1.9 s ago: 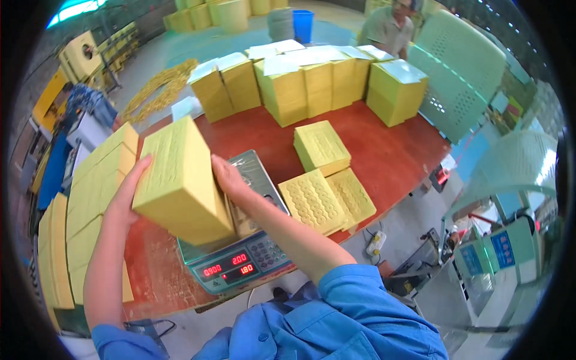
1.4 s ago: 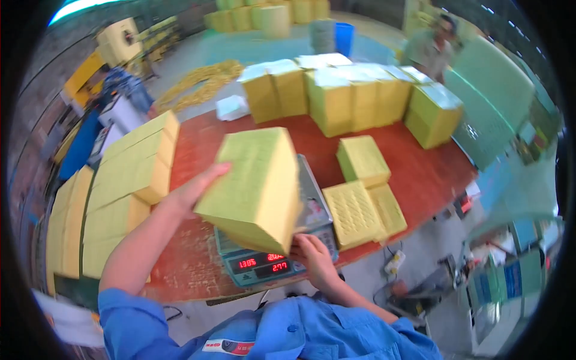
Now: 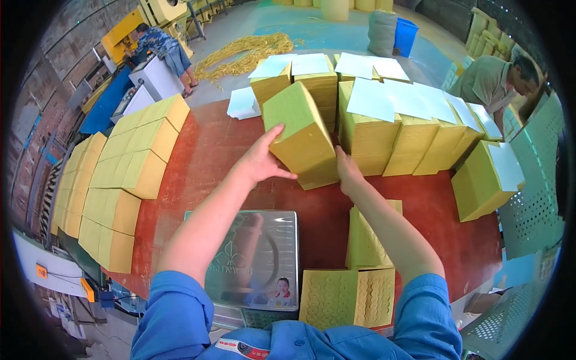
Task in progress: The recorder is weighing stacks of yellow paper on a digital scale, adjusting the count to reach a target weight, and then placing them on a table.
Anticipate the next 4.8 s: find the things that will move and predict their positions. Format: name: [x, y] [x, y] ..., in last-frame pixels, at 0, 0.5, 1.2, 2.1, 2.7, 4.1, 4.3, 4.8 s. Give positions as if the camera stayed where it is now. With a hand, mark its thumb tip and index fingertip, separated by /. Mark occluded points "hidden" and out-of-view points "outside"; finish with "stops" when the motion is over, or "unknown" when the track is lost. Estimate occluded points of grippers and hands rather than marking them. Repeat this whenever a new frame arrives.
tall yellow paper stack: [301, 135] [348, 129] [333, 131] stops
yellow paper bundle: [144, 174] [144, 174] [148, 177] [155, 187] [152, 298] [221, 254] stops
yellow paper bundle: [160, 139] [160, 139] [160, 139] [160, 139] [160, 139] [161, 143] [167, 145] [173, 212]
left hand: [282, 125]/[294, 132] [326, 113]/[326, 121] [154, 170]/[139, 158] [162, 189]/[155, 168] [161, 313]/[146, 289] [163, 139]/[154, 127] [172, 136]/[163, 123] [173, 233]/[176, 202]
right hand: [338, 147]/[337, 156] [344, 170]/[340, 171] [241, 310]/[235, 303] [180, 327]/[176, 322] [180, 319]/[180, 307] [154, 279]/[149, 265] [157, 269]/[155, 259] [149, 253]/[140, 234]

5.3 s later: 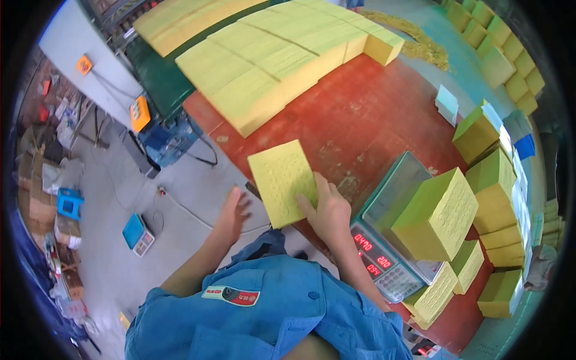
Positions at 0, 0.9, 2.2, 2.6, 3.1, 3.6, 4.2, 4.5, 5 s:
yellow paper bundle: [436, 216] [436, 216] [436, 216] [421, 230] [432, 220] stops
yellow paper bundle: [284, 183] [285, 202] [479, 217] [474, 200] [475, 196] stops
left hand: [238, 189]/[237, 183] [247, 201]/[265, 193] [478, 177]/[460, 177] [449, 176]/[450, 180] [367, 165]/[367, 158] [296, 198]/[308, 193] [374, 209]/[384, 192] [477, 221]/[494, 205] [485, 194]/[486, 190]
right hand: [301, 198]/[318, 176] [319, 239]/[319, 220] [470, 243]/[465, 228] [471, 228]/[457, 208] [453, 278]/[451, 255] [398, 326]/[400, 304] [421, 327]/[420, 309] [422, 317]/[418, 304] [412, 310]/[408, 299]

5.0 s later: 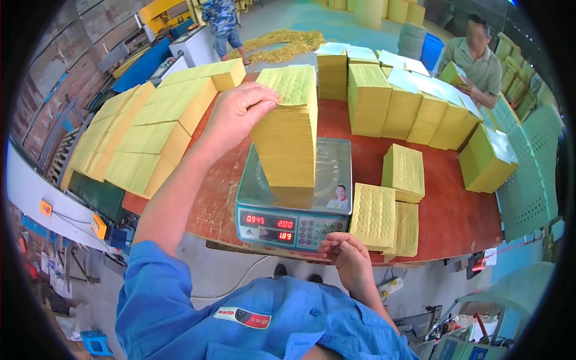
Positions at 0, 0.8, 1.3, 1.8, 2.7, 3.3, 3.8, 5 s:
yellow paper bundle: [288, 162] [288, 162] [288, 162] [288, 162] [288, 162] [288, 162] [279, 189] [323, 98]
yellow paper bundle: [286, 106] [286, 106] [286, 106] [286, 106] [286, 106] [286, 106] [281, 138] [292, 67]
thin bunch of yellow sheets: [286, 85] [358, 226] [435, 184] [423, 162] [407, 168] stops
left hand: [271, 106]/[273, 103] [328, 266]/[339, 255] [352, 253]/[364, 236] [363, 241]/[370, 226] [393, 177]/[388, 175] [226, 144]/[234, 141] [266, 105]/[279, 118] [267, 60]/[279, 63]
right hand: [344, 243]/[331, 236] [371, 245]/[378, 225] [443, 197]/[442, 183] [432, 170]/[428, 160] [421, 175]/[422, 168] [381, 151]/[377, 140] [323, 154]/[321, 149] [334, 101]/[330, 102]

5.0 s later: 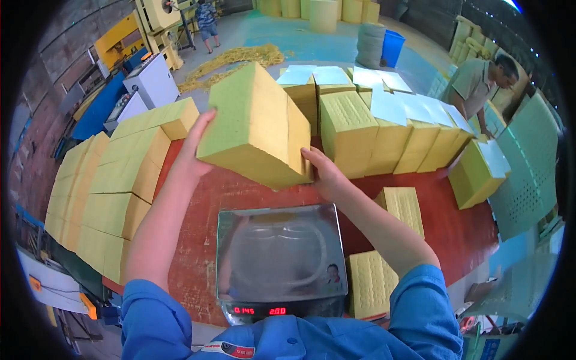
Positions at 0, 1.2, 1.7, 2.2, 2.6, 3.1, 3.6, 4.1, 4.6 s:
yellow paper bundle: [290, 148] [306, 148] stops
yellow paper bundle: [245, 117] [301, 122] stops
yellow paper bundle: [179, 119] [179, 119] [184, 121] [201, 151] [188, 258] [195, 321] [261, 233] [291, 230] [291, 230]
yellow paper bundle: [126, 216] [126, 216] [126, 216] [126, 216] [126, 216] [126, 216] [126, 216] [126, 269] [156, 295]
left hand: [210, 113]/[227, 113] [161, 155]/[152, 135] [184, 106]/[182, 99] [203, 139]/[199, 127] [184, 255]/[179, 234] [187, 323]/[172, 305] [233, 253]/[250, 234] [136, 265]/[116, 249] [158, 309]/[150, 285]
right hand: [305, 151]/[298, 149] [187, 297]/[181, 279] [192, 305]/[196, 289] [189, 304]/[187, 291] [208, 320]/[203, 312] [222, 347]/[207, 326] [260, 281]/[245, 251] [269, 288]/[250, 261] [154, 315]/[139, 297]

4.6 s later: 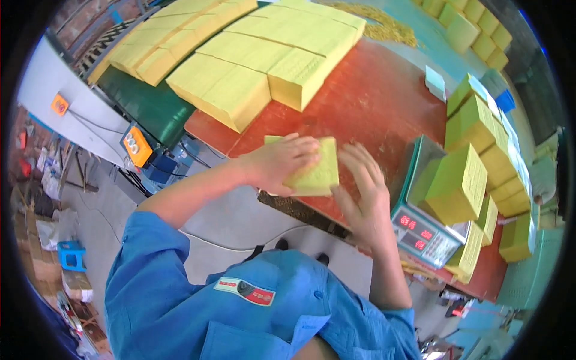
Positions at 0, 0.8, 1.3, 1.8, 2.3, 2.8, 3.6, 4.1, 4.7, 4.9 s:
yellow paper bundle: [456, 185] [456, 185] [456, 185] [456, 185] [456, 185] [451, 194] [462, 196] stops
yellow paper bundle: [304, 166] [289, 190] [445, 173] [494, 169] [493, 173] [494, 168] [504, 172] stops
left hand: [292, 184]/[315, 152] [273, 198]/[281, 183] [397, 193]/[412, 159] [504, 155]/[480, 145] [491, 140]/[471, 146] [468, 145]/[464, 153] [411, 117]/[396, 117] [445, 117]/[433, 115] [502, 171]/[504, 164] [506, 171]/[505, 167]
right hand: [340, 189]/[345, 157] [304, 212]/[330, 191] [471, 216]/[456, 199] [491, 182]/[481, 179] [485, 187]/[477, 180] [485, 172]/[474, 165] [494, 195]/[486, 181] [495, 196]/[487, 182] [490, 213]/[483, 200] [489, 217]/[483, 205]

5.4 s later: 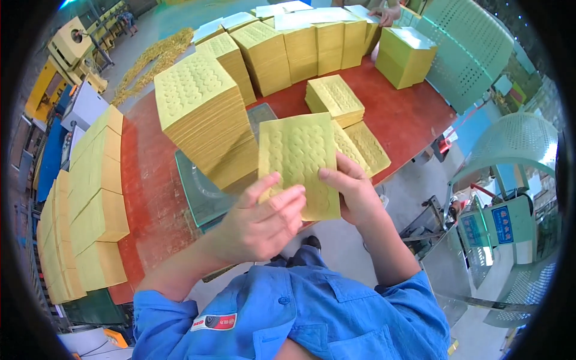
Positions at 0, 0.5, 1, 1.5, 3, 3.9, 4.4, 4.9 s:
yellow paper bundle: [225, 157] [225, 157] [225, 157] [225, 157] [225, 157] [225, 157] [246, 184] [271, 194]
yellow paper bundle: [200, 101] [200, 101] [200, 101] [200, 101] [200, 101] [200, 101] [199, 158] [225, 156]
thin bunch of yellow sheets: [298, 166] [339, 96] [336, 98] [336, 98] hidden hidden hidden hidden
thin bunch of yellow sheets: hidden hidden hidden hidden [342, 83] [337, 96] stops
left hand: [298, 225]/[297, 215] [252, 194]/[245, 176] [166, 223]/[157, 207] [171, 125]/[164, 110] [247, 190]/[216, 161] [148, 98]/[165, 104] [160, 147]/[182, 153] [157, 154]/[177, 150]
right hand: [325, 163]/[310, 151] [348, 96]/[342, 87] [339, 83]/[335, 65] [292, 124]/[279, 105] [357, 85]/[350, 75] [249, 81]/[242, 91] [274, 188]/[269, 170] [283, 202]/[268, 204]

